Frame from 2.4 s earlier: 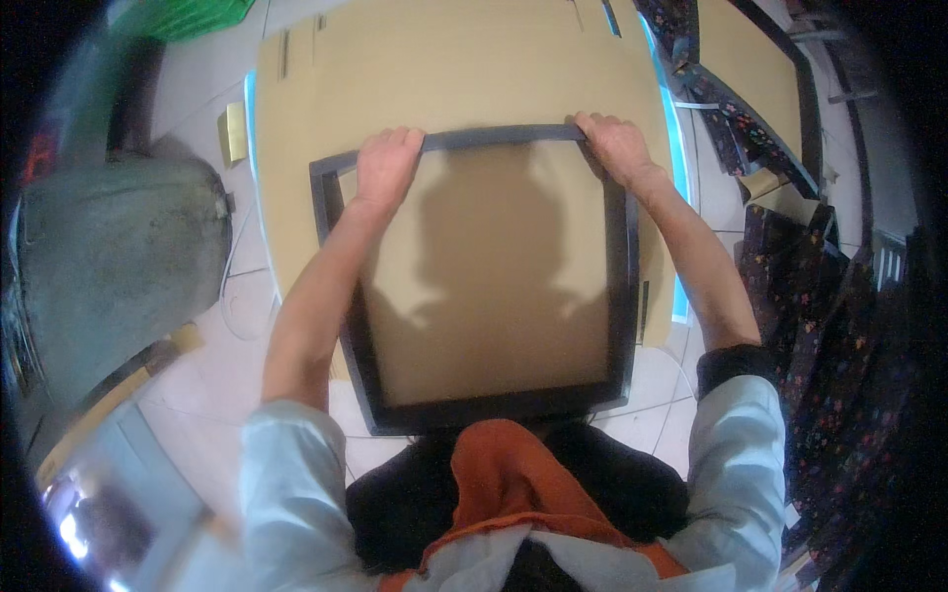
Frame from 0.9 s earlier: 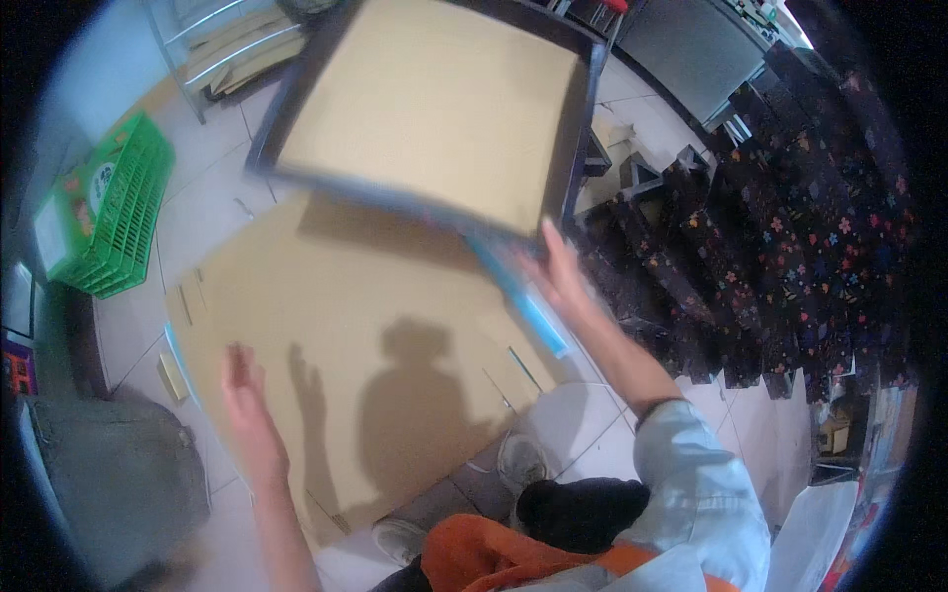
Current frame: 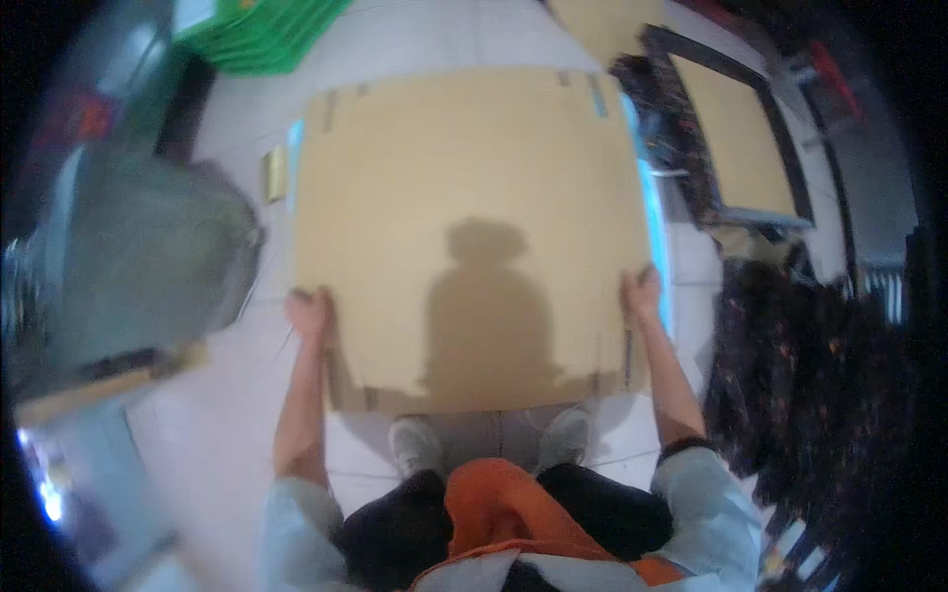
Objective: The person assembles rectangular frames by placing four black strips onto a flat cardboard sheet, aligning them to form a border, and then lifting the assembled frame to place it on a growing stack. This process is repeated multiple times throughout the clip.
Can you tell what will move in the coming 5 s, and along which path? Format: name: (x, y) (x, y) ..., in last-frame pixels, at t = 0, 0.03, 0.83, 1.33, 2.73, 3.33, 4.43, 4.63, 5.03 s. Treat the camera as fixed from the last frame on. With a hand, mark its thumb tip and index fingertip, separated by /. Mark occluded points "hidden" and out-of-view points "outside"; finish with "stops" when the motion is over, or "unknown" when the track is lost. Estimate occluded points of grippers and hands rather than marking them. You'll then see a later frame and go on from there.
cardboard tray blank with black floral sides: (477, 237) (488, 229) (462, 248) (447, 252) (457, 267) (452, 279) (451, 314) (450, 306) (442, 291)
left hand: (328, 285)/(316, 292) (329, 280)/(317, 289) (315, 296)/(309, 295) (248, 363)/(253, 347) (332, 287)/(314, 278) (338, 290)/(322, 260) (320, 425)/(335, 394) (315, 411)/(333, 384) (355, 385)/(355, 373)
right hand: (638, 273)/(656, 269) (645, 269)/(660, 268) (608, 250)/(616, 235) (631, 279)/(632, 271) (612, 259)/(600, 260) (567, 285)/(574, 252) (622, 382)/(593, 364) (615, 372)/(598, 356) (598, 357)/(577, 339)

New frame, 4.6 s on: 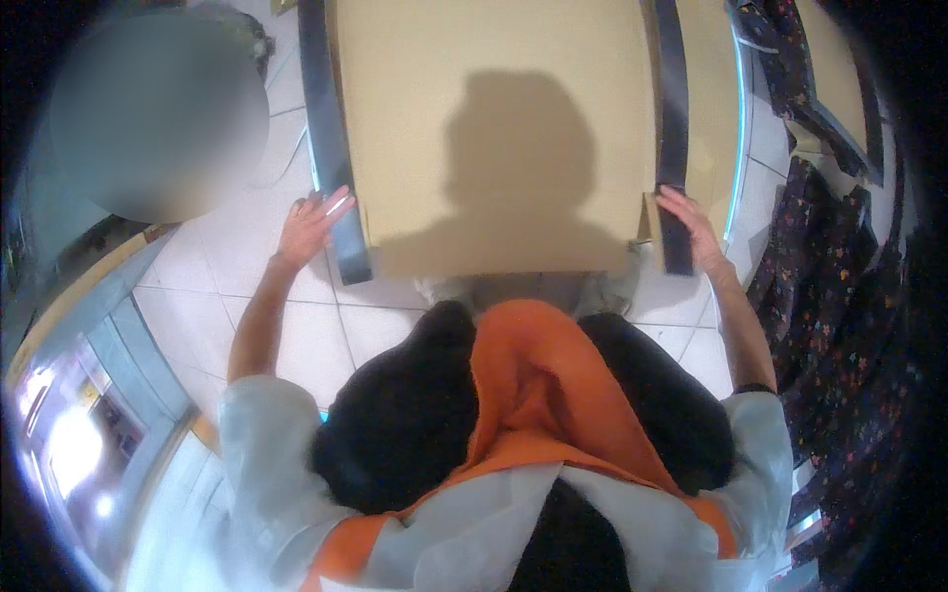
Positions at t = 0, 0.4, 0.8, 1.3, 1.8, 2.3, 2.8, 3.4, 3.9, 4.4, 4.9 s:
cardboard tray blank with black floral sides: (501, 104) (493, 86) (528, 76) (521, 79) (532, 68) (536, 64) (539, 67) (540, 61) (514, 64) (508, 48) (491, 27)
left hand: (327, 232)/(349, 198) (376, 195)/(377, 180) (452, 180)/(453, 174) (519, 169)/(569, 176) (531, 168)/(581, 173) (534, 171)/(579, 175) (538, 175)/(586, 180) (541, 163)/(547, 142) (477, 217)/(487, 188) (456, 205)/(447, 182) (437, 208)/(420, 175)
right hand: (676, 222)/(661, 197) (661, 198)/(642, 170) (634, 169)/(624, 158) (616, 181)/(605, 169) (655, 251)/(647, 254) (642, 232)/(636, 242) (656, 251)/(644, 232) (606, 196)/(593, 169) (597, 192)/(594, 153) (637, 182)/(637, 152) (641, 182)/(648, 153)

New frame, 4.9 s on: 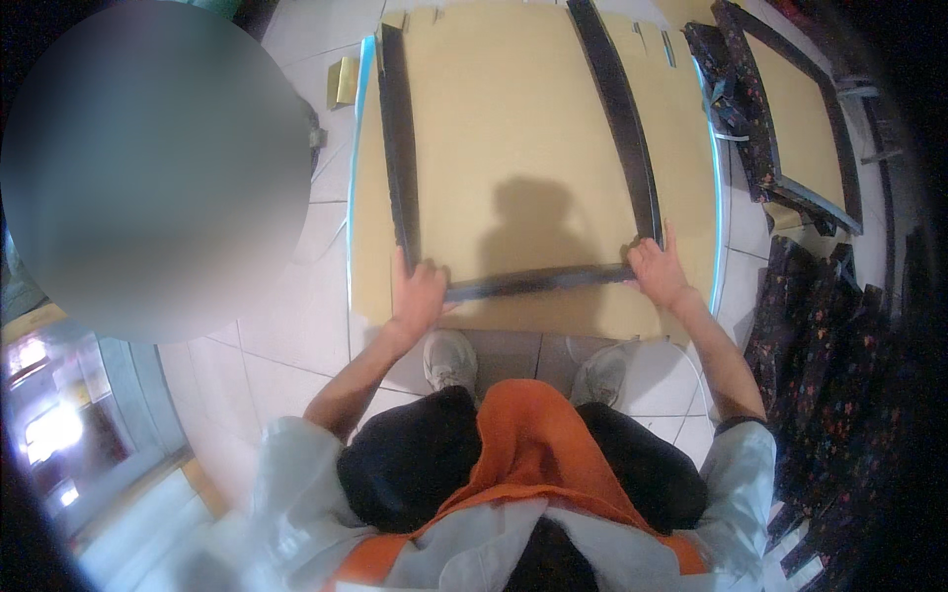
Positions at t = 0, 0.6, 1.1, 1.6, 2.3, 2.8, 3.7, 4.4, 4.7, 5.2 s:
cardboard tray blank with black floral sides: (507, 148) (538, 203) (536, 219) (539, 227) (538, 232) (535, 237) (536, 246) (538, 251) (535, 251) (541, 238)
left hand: (451, 305)/(440, 275) (425, 357)/(426, 333) (428, 127)/(422, 117) (427, 132)/(432, 117) (444, 115)/(434, 123) (447, 116)/(426, 115) (437, 161)/(437, 143) (474, 127)/(483, 122) (429, 131)/(438, 110) (413, 343)/(407, 338)
right hand: (629, 286)/(635, 258) (628, 370)/(635, 346) (659, 145)/(666, 134) (658, 156)/(653, 136) (645, 139)/(650, 139) (641, 136)/(671, 128) (654, 179)/(651, 142) (648, 151)/(641, 139) (641, 146)/(636, 124) (632, 349)/(635, 342)

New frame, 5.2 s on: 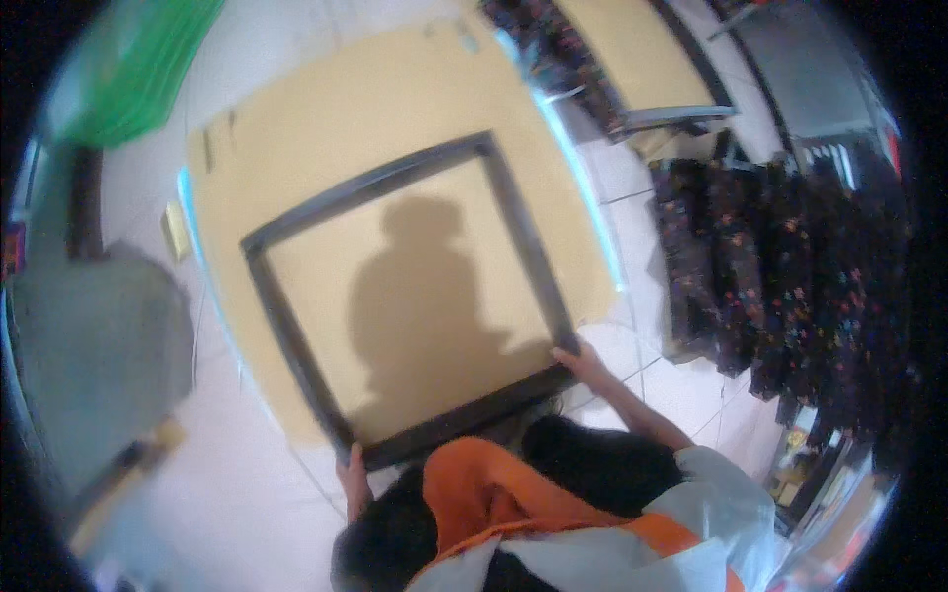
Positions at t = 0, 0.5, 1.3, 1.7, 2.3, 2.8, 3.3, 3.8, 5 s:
cardboard tray blank with black floral sides: (415, 296) outside (632, 30) (640, 34) stops
slotted cardboard sheet with black flaps: (370, 126) (370, 126) (370, 126) (370, 126) (385, 213) (369, 226) (376, 255) (387, 250) (384, 249)
left hand: (355, 445)/(349, 440) (243, 214)/(239, 179) (279, 357)/(269, 350) (288, 364)/(281, 355) (267, 324)/(245, 330) (245, 332)/(232, 343) (232, 381)/(233, 368) (266, 366)/(245, 341) (287, 341)/(258, 322)
right hand: (553, 352)/(554, 340) (709, 116)/(701, 110) (678, 100)/(664, 101) (721, 114)/(734, 124) (566, 201)/(585, 189) (559, 201)/(575, 185) (574, 214)/(570, 203) (570, 245)/(567, 205) (520, 220)/(520, 191)

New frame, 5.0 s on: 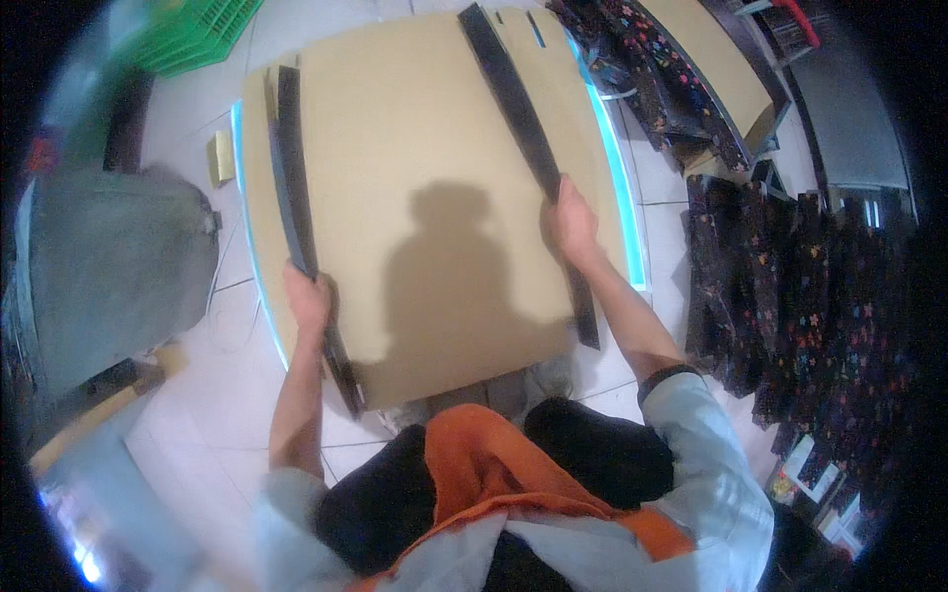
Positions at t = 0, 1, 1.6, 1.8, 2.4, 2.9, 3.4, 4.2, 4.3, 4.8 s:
slotted cardboard sheet with black flaps: (427, 207) (443, 230) (437, 206) (431, 200) (435, 196) (448, 215) (442, 248) (447, 247) (445, 246) (454, 241)
left hand: (315, 278)/(291, 255) (318, 352)/(333, 323) (322, 352)/(336, 325) (326, 353)/(340, 325) (327, 354)/(339, 332) (303, 344)/(319, 322) (314, 362)/(335, 337) (315, 366)/(330, 335) (313, 360)/(329, 332) (328, 362)/(327, 331)
right hand: (560, 204)/(565, 177) (594, 277)/(566, 260) (565, 185)/(578, 161) (542, 135)/(558, 110) (562, 155)/(561, 124) (579, 228)/(596, 194) (591, 274)/(603, 236) (604, 282)/(608, 257) (607, 281)/(611, 259) (608, 286)/(611, 273)

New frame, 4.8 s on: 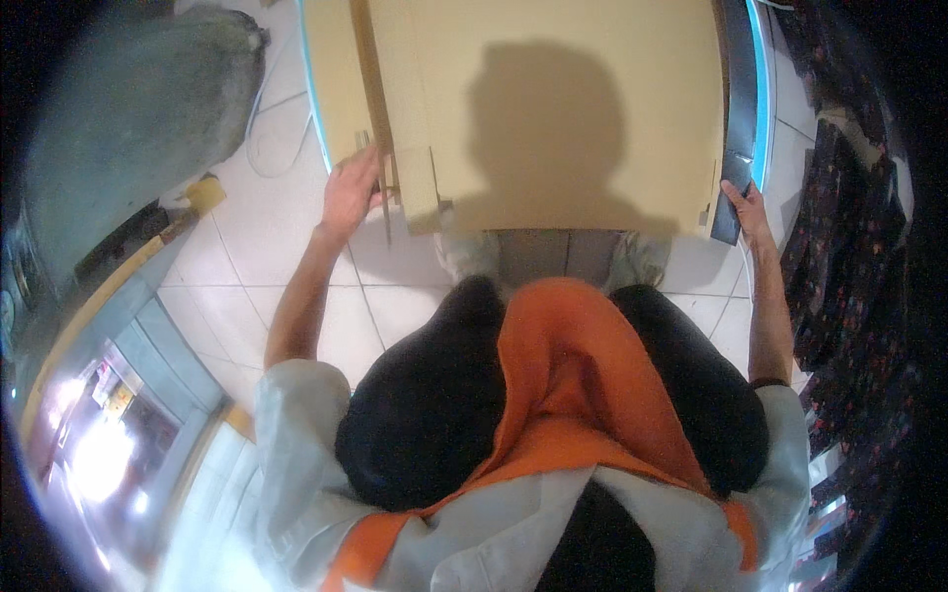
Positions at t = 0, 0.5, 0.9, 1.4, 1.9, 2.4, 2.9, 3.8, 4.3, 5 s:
slotted cardboard sheet with black flaps: (563, 77) (575, 76) (582, 61) (564, 8) (534, 84) (554, 89) (551, 73) (557, 72) (553, 68) (550, 55)
left hand: (386, 194)/(390, 158) (397, 164)/(425, 131) (420, 148)/(433, 128) (442, 118)/(429, 110) (414, 217)/(407, 207) (419, 208)/(416, 203) (445, 195)/(435, 189) (563, 181)/(613, 191) (562, 177)/(613, 189) (552, 136)/(565, 136)
right hand: (721, 185)/(723, 173) (725, 182)/(725, 171) (721, 185)/(730, 165) (720, 143)/(720, 129) (724, 253)/(724, 222) (704, 226)/(692, 190) (671, 195)/(661, 184) (640, 194)/(635, 176) (683, 253)/(669, 247) (648, 196)/(637, 167)

